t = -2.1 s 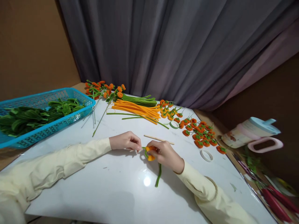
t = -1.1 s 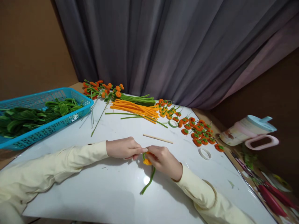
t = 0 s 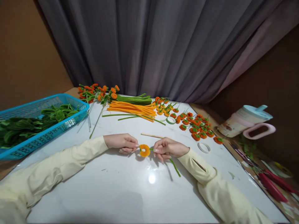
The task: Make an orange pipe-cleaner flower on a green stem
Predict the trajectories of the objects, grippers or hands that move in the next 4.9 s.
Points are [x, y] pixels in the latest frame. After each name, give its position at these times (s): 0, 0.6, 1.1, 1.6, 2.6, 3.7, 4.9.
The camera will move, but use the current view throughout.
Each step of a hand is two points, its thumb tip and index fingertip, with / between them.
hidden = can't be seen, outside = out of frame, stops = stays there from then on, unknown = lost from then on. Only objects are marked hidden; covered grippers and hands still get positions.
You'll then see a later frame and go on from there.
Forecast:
orange pipe-cleaner flower with green stem: [145, 151] [146, 152] [146, 150] [146, 151] [140, 154] [143, 150] [142, 151]
left hand: [141, 146]/[133, 151] [142, 147]/[136, 153] [143, 146]/[137, 151] [145, 144]/[136, 148] [144, 147]/[146, 153] [141, 146]/[139, 147] [145, 150]/[144, 152]
right hand: [154, 151]/[156, 155] [151, 151]/[153, 155] [147, 152]/[145, 148] [145, 151]/[145, 149] [151, 153]/[148, 152] [147, 149]/[145, 149] [146, 150]/[145, 145]

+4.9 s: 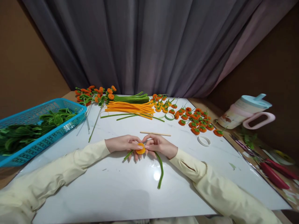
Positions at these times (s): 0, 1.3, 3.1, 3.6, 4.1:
orange pipe-cleaner flower with green stem: [141, 149] [144, 151] [137, 147] [139, 143] [140, 130]
left hand: [143, 148]/[143, 150] [139, 151]/[144, 147] [140, 143]/[142, 145] [142, 140]/[145, 141] [147, 136]/[146, 132]
right hand: [145, 147]/[144, 143] [150, 148]/[151, 143] unknown

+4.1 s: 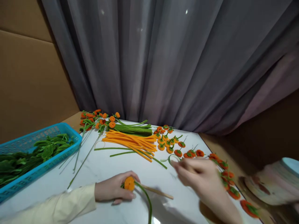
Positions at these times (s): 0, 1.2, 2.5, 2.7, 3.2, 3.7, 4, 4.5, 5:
orange pipe-cleaner flower with green stem: [129, 184] [136, 186] [139, 187] [139, 187] [140, 191] [141, 192] [142, 194] [144, 198] [139, 187]
left hand: [135, 200]/[138, 186] [136, 193]/[139, 181] [138, 187]/[142, 183] [136, 184]/[143, 175] [136, 188]/[141, 182] [139, 188]/[136, 197] [141, 191]/[137, 196] [143, 197]/[138, 203] [137, 194]/[136, 198]
right hand: [164, 168]/[183, 181] [139, 192]/[140, 186] [140, 193]/[137, 182] [141, 192]/[138, 182] [137, 196]/[137, 187] [141, 195]/[138, 189] [141, 197]/[140, 191] [142, 203]/[140, 193] [140, 190]/[136, 181]

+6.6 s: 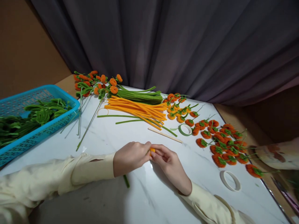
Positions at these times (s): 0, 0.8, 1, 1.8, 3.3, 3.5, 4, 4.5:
orange pipe-cleaner flower with green stem: [152, 151] [151, 151] [150, 148] [153, 145] [146, 153] [146, 153] [148, 164] [148, 166]
left hand: [149, 153]/[146, 152] [147, 151]/[146, 154] [146, 150]/[144, 153] [151, 152]/[141, 159] [156, 156]/[151, 157] [155, 161]/[149, 154] [153, 178]/[151, 161] [154, 175]/[152, 165]
right hand: [151, 152]/[147, 147] [151, 155]/[148, 147] [153, 153]/[150, 146] [156, 150]/[154, 142] [160, 155]/[154, 154] [166, 155]/[157, 157] [158, 159]/[157, 164] [155, 166]/[155, 174]

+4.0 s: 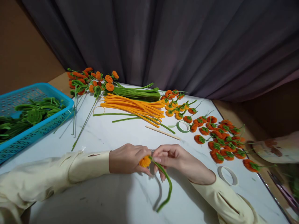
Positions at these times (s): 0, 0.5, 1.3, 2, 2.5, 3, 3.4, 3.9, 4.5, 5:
orange pipe-cleaner flower with green stem: [145, 162] [145, 165] [145, 162] [147, 148] [148, 151] [149, 155] [150, 159] [150, 153] [151, 148] [151, 155]
left hand: [151, 176]/[149, 159] [152, 173]/[149, 163] [152, 168]/[148, 160] [150, 142]/[154, 139] [154, 151]/[156, 147] [154, 151]/[158, 149] [154, 151]/[162, 154] [152, 149]/[153, 141] [152, 151]/[157, 139] [155, 157]/[159, 151]
right hand: [155, 157]/[154, 162] [152, 164]/[152, 172] [151, 161]/[148, 176] [151, 152]/[152, 147] [151, 158]/[153, 148] [150, 157]/[156, 154] [157, 158]/[155, 162] [151, 155]/[151, 161] [155, 154]/[153, 160] [157, 157]/[153, 161]

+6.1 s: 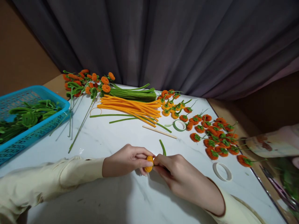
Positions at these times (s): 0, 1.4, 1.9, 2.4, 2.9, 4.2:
orange pipe-cleaner flower with green stem: [149, 164] [146, 149] [146, 154] [149, 145] [148, 154] [146, 150]
left hand: [155, 164]/[156, 161] [150, 143]/[149, 154] [153, 144]/[145, 159] [151, 148]/[152, 143] [154, 151]/[149, 158] [149, 142]/[148, 155]
right hand: [157, 167]/[153, 172] [153, 156]/[149, 153] [153, 153]/[150, 158] [153, 149]/[157, 147] [164, 161]/[152, 161] [153, 154]/[150, 159]

